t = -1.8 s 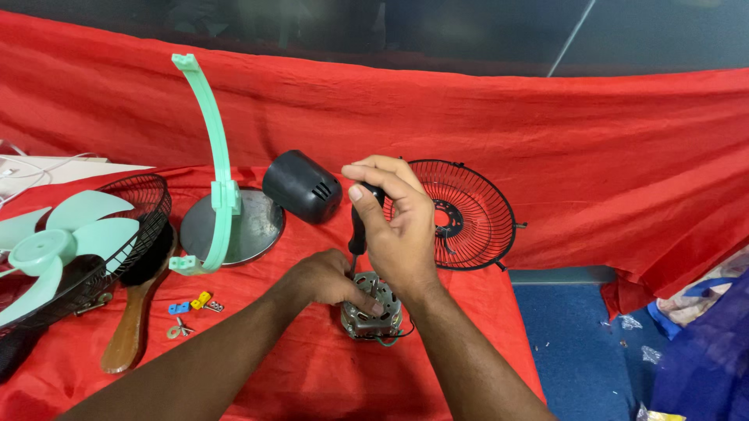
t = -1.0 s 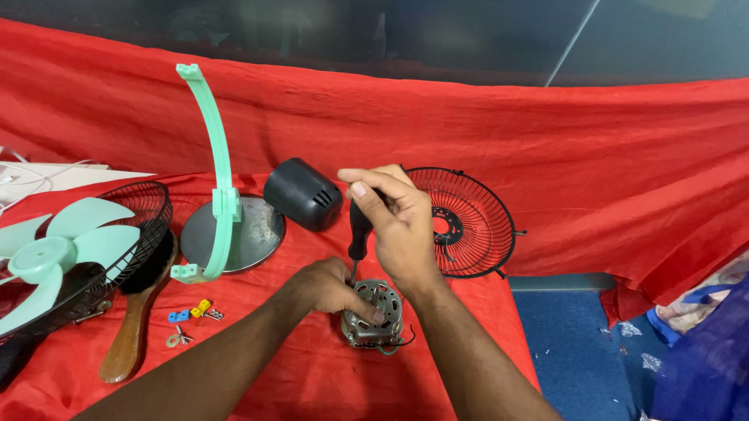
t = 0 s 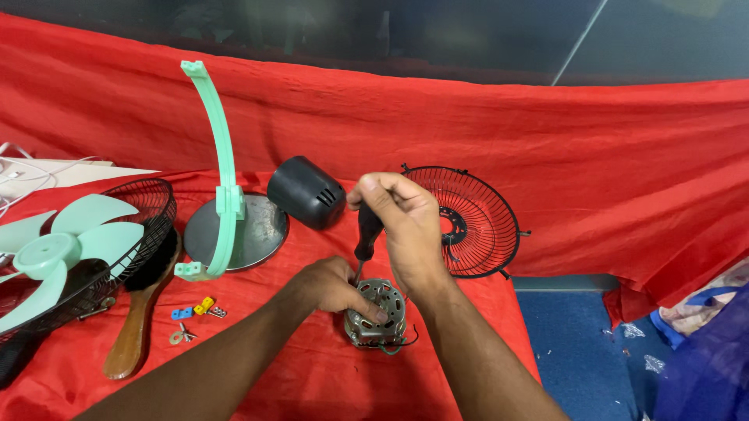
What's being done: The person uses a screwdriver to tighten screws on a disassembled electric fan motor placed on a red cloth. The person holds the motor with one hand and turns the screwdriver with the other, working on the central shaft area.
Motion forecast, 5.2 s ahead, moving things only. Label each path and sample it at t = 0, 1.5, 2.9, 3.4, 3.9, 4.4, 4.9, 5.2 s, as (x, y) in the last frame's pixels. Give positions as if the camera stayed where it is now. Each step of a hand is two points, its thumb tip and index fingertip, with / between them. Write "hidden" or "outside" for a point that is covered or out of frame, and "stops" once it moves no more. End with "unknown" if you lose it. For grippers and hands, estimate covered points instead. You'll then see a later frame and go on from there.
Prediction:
right hand: (368, 178)/(354, 190) (363, 192)/(357, 191) (357, 193)/(358, 196) (369, 193)/(345, 202) (357, 198)/(345, 189) (351, 209)/(354, 209) (358, 203)/(361, 197) (356, 203)/(354, 195)

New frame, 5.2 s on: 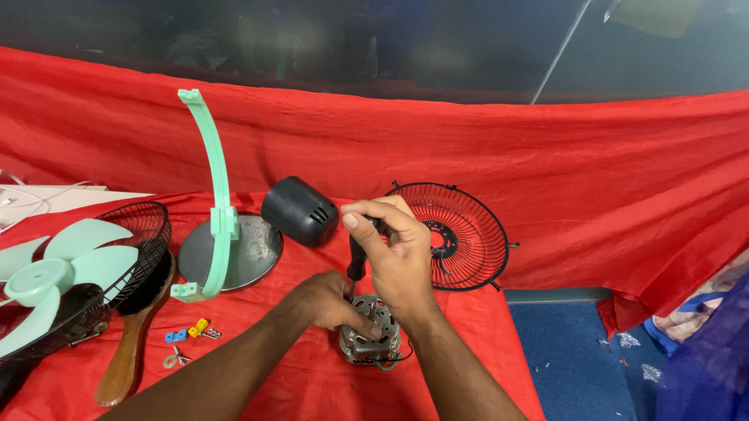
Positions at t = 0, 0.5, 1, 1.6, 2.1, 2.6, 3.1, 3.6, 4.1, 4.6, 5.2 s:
left hand: (373, 336)/(351, 318) (373, 335)/(351, 319) (375, 338)/(349, 309) (373, 339)/(350, 309) (372, 337)/(349, 311) (372, 337)/(348, 313) (373, 337)/(352, 302) (373, 336)/(357, 312) (374, 338)/(350, 288) (375, 337)/(356, 301) (373, 336)/(351, 306)
right hand: (347, 220)/(345, 212) (343, 218)/(347, 226) (343, 210)/(323, 220) (344, 214)/(321, 216) (340, 220)/(331, 215) (352, 216)/(341, 219) (352, 219)/(329, 231) (348, 223)/(332, 223) (337, 232)/(331, 231) (359, 210)/(331, 226) (345, 222)/(325, 226)

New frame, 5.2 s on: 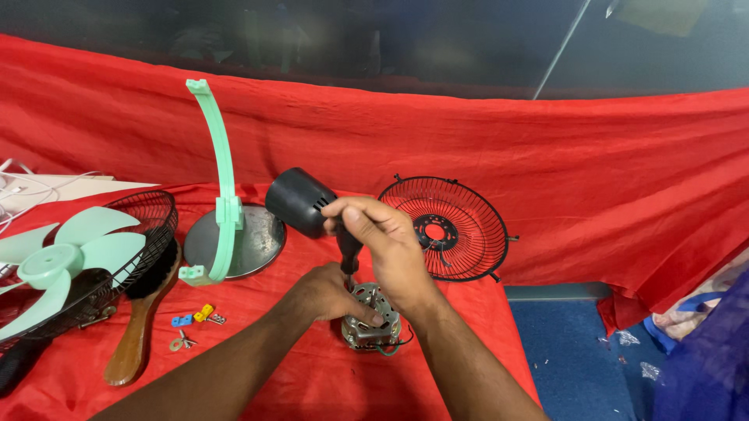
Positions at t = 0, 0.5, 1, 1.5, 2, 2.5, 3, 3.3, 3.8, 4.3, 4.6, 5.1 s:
right hand: (349, 212)/(329, 215) (342, 217)/(341, 197) (339, 223)/(341, 207) (355, 217)/(346, 197) (352, 214)/(343, 194) (346, 215)/(348, 195) (350, 211)/(348, 203) (352, 214)/(330, 209) (348, 209)/(332, 205) (344, 213)/(337, 215) (353, 210)/(335, 214) (349, 221)/(336, 203)

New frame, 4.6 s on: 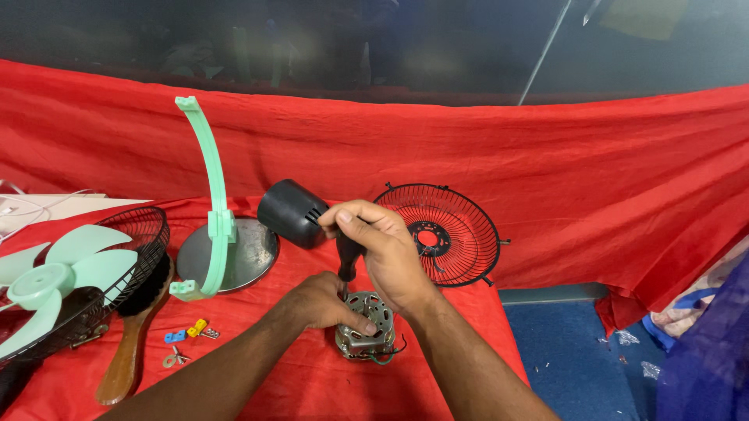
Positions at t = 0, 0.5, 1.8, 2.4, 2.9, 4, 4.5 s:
right hand: (341, 215)/(323, 220) (337, 226)/(324, 209) (349, 212)/(329, 208) (341, 213)/(325, 215) (341, 220)/(338, 219) (357, 201)/(335, 212) (362, 198)/(332, 206)

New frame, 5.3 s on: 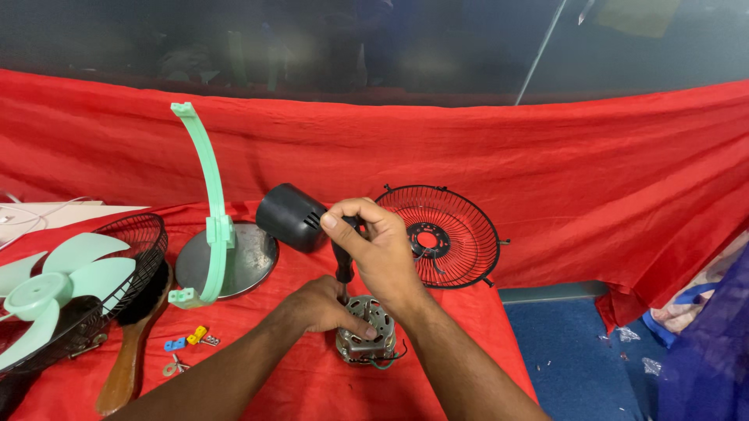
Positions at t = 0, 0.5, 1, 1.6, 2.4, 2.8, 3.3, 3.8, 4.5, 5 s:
left hand: (370, 339)/(347, 310) (369, 338)/(348, 313) (370, 337)/(354, 312) (370, 339)/(358, 314) (367, 339)/(350, 313) (368, 339)/(358, 315) (369, 339)/(357, 297) (368, 337)/(350, 303) (367, 337)/(349, 315) (367, 338)/(349, 317)
right hand: (326, 218)/(323, 221) (347, 205)/(324, 215) (340, 211)/(322, 208) (320, 231)/(316, 218) (327, 225)/(309, 228) (312, 232)/(313, 223) (315, 231)/(308, 232) (317, 235)/(306, 247) (344, 213)/(320, 213) (347, 206)/(323, 220)

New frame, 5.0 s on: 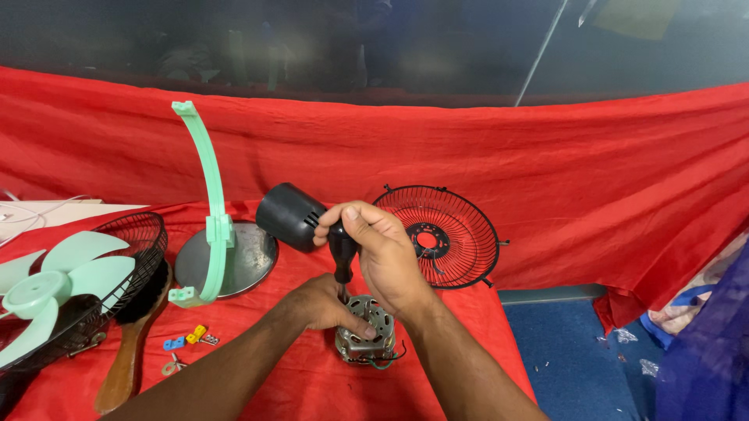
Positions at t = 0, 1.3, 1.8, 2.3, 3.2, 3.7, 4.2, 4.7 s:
right hand: (349, 206)/(324, 220) (328, 225)/(319, 220) (324, 233)/(324, 230) (355, 210)/(335, 216) (331, 222)/(328, 222) (347, 210)/(323, 218) (338, 219)/(323, 226) (345, 215)/(332, 217)

